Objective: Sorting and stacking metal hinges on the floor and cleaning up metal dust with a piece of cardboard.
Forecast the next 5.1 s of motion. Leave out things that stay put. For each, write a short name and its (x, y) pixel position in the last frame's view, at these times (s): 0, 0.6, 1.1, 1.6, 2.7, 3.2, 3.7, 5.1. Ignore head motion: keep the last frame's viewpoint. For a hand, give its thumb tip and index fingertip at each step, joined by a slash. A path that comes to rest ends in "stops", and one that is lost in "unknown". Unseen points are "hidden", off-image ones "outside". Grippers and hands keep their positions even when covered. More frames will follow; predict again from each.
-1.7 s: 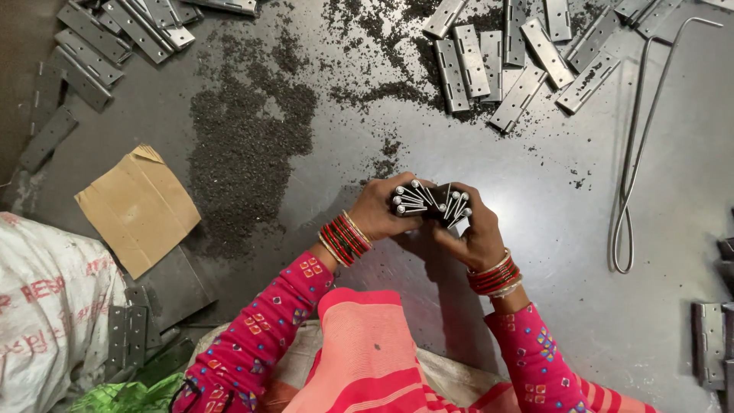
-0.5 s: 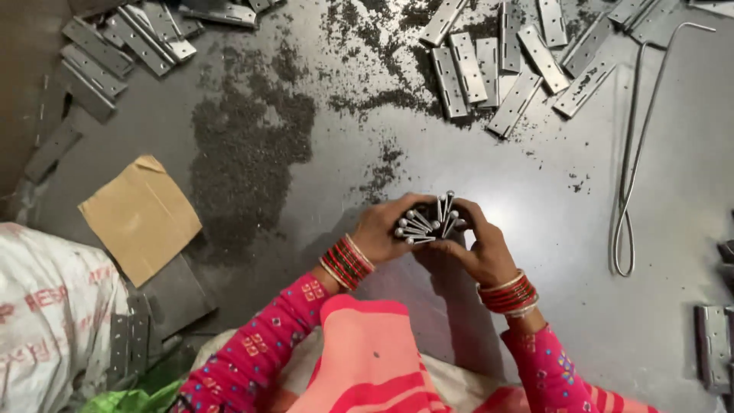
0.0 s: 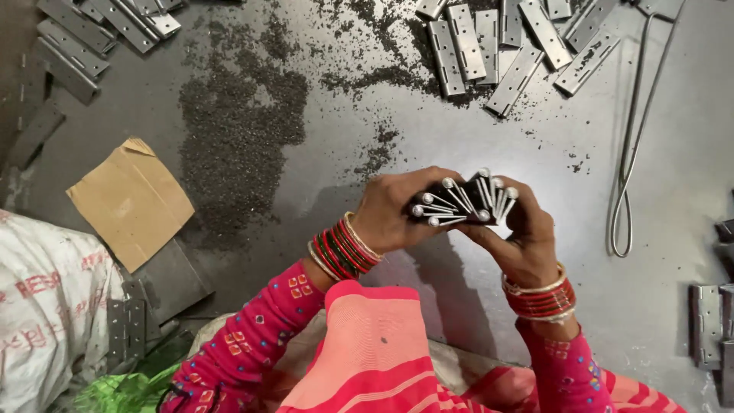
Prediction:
bunch of metal hinges: (463, 202) (467, 196) (647, 215) outside hidden hidden hidden hidden
bunch of metal hinges: (499, 52) (499, 52) (499, 52) (499, 52) (489, 25) (483, 24) outside outside
left hand: (451, 222)/(453, 183) (464, 230)/(447, 200) (508, 248)/(507, 210) (452, 214)/(455, 187) (455, 48)/(463, 41) (458, 34)/(457, 30) outside (475, 12)/outside
right hand: (459, 230)/(478, 186) (470, 201)/(450, 197) outside outside (492, 43)/(511, 45) (483, 47)/(503, 45) (504, 25)/(540, 7) (559, 44)/(597, 47)

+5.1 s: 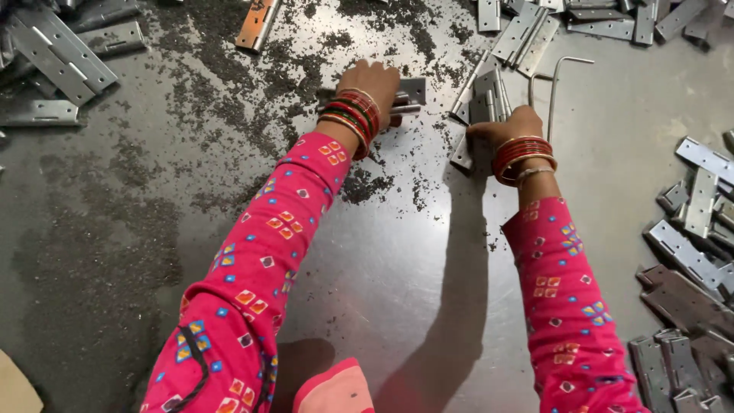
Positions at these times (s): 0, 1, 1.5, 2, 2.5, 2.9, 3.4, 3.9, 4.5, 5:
bunch of metal hinges: (486, 103) (514, 114) (508, 197) hidden outside hidden outside hidden outside hidden
left hand: (380, 117)/(381, 93) (474, 117)/(443, 90) (463, 171)/(422, 131) (426, 353)/(399, 256) (387, 326)/(390, 276) outside/(403, 363) (359, 411)/(363, 358) outside outside/(305, 386) outside
right hand: (471, 134)/(508, 132) (489, 118)/(488, 125) (482, 170)/(490, 154) (429, 345)/(449, 275) (395, 321)/(405, 285) (407, 392)/(421, 346) outside/(389, 338) outside/(378, 405) outside/(316, 377) outside

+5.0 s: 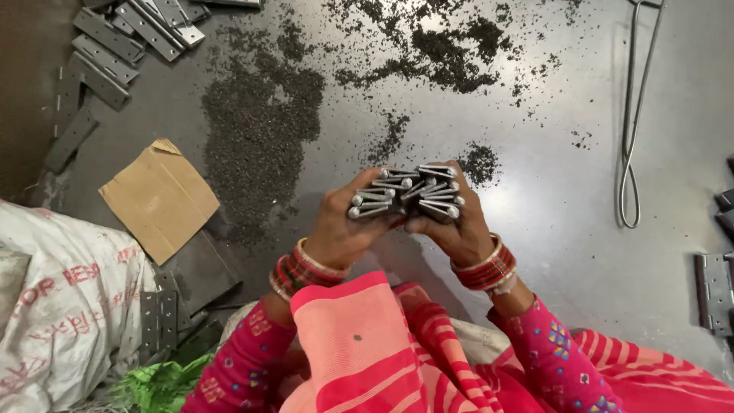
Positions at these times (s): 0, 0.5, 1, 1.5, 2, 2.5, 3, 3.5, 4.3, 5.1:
bunch of metal hinges: (407, 195) (389, 227) (393, 214) (371, 196) (363, 222) (368, 206) (385, 186) (483, 197) outside hidden
single steel hinge: hidden hidden hidden hidden hidden hidden hidden hidden (409, 197) (474, 206)
left hand: (398, 220)/(390, 176) (386, 238)/(381, 193) (386, 238)/(367, 170) (366, 216)/(358, 183) (368, 238)/(361, 186) (361, 216)/(350, 162) (384, 207)/(375, 173) (490, 194)/(476, 184) (406, 187)/(400, 179) (441, 216)/(444, 200)
right hand: (408, 230)/(419, 182) (387, 244)/(392, 199) (389, 240)/(397, 181) (372, 216)/(376, 180) (359, 245)/(366, 194) (362, 233)/(365, 179) (379, 198)/(376, 185) (508, 188)/(489, 173) outside (489, 195)/(477, 201)

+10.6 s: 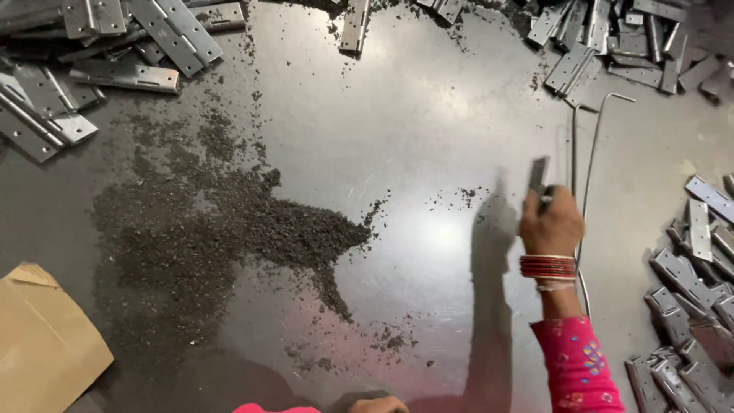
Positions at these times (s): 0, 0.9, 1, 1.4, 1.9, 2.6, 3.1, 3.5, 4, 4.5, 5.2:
single steel hinge: (538, 184) (438, 393) (392, 377) (294, 396) outside (144, 360) (102, 391) (116, 334) (31, 389) (77, 262) (86, 102)
brown cardboard piece: (37, 344) (37, 344) (37, 344) (37, 344) (37, 344) (37, 344) (37, 344) outside outside outside outside
pile of dark metal dust: (201, 241) (201, 241) (201, 241) (201, 241) (201, 241) (201, 241) (201, 241) (201, 241) (201, 241) (180, 229) (199, 211)
left hand: (399, 411)/(401, 412) outside outside outside outside outside outside outside outside outside outside
right hand: (533, 189)/(541, 200) (470, 384)/(440, 378) (419, 379)/(396, 369) (323, 400)/(311, 394) outside (158, 382)/(172, 363) (115, 411)/(135, 391) (129, 355)/(146, 341) (56, 384)/(58, 372) (85, 275)/(104, 263) (95, 96)/(111, 99)

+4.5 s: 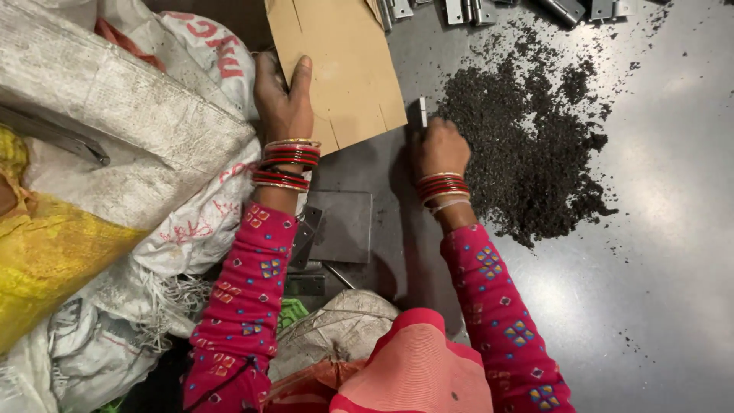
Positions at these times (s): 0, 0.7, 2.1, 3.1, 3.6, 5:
single steel hinge: (422, 120) (547, 24) (535, 117) (420, 224) (523, 201) (621, 263)
brown cardboard piece: (337, 71) (366, 96) (364, 88) (369, 95) (394, 102) (485, 139)
pile of dark metal dust: (522, 149) (525, 149) (511, 179) (530, 175) (548, 167) (553, 187)
left hand: (306, 58)/(295, 54) (342, 95)/(331, 82) (344, 95)/(329, 86) (349, 100)/(335, 90) (363, 126)/(349, 66) (477, 118)/(479, 105)
right hand: (418, 132)/(431, 133) (558, 24)/(566, 32) (544, 114)/(543, 105) (426, 234)/(436, 226) (512, 214)/(527, 208) (631, 257)/(644, 266)

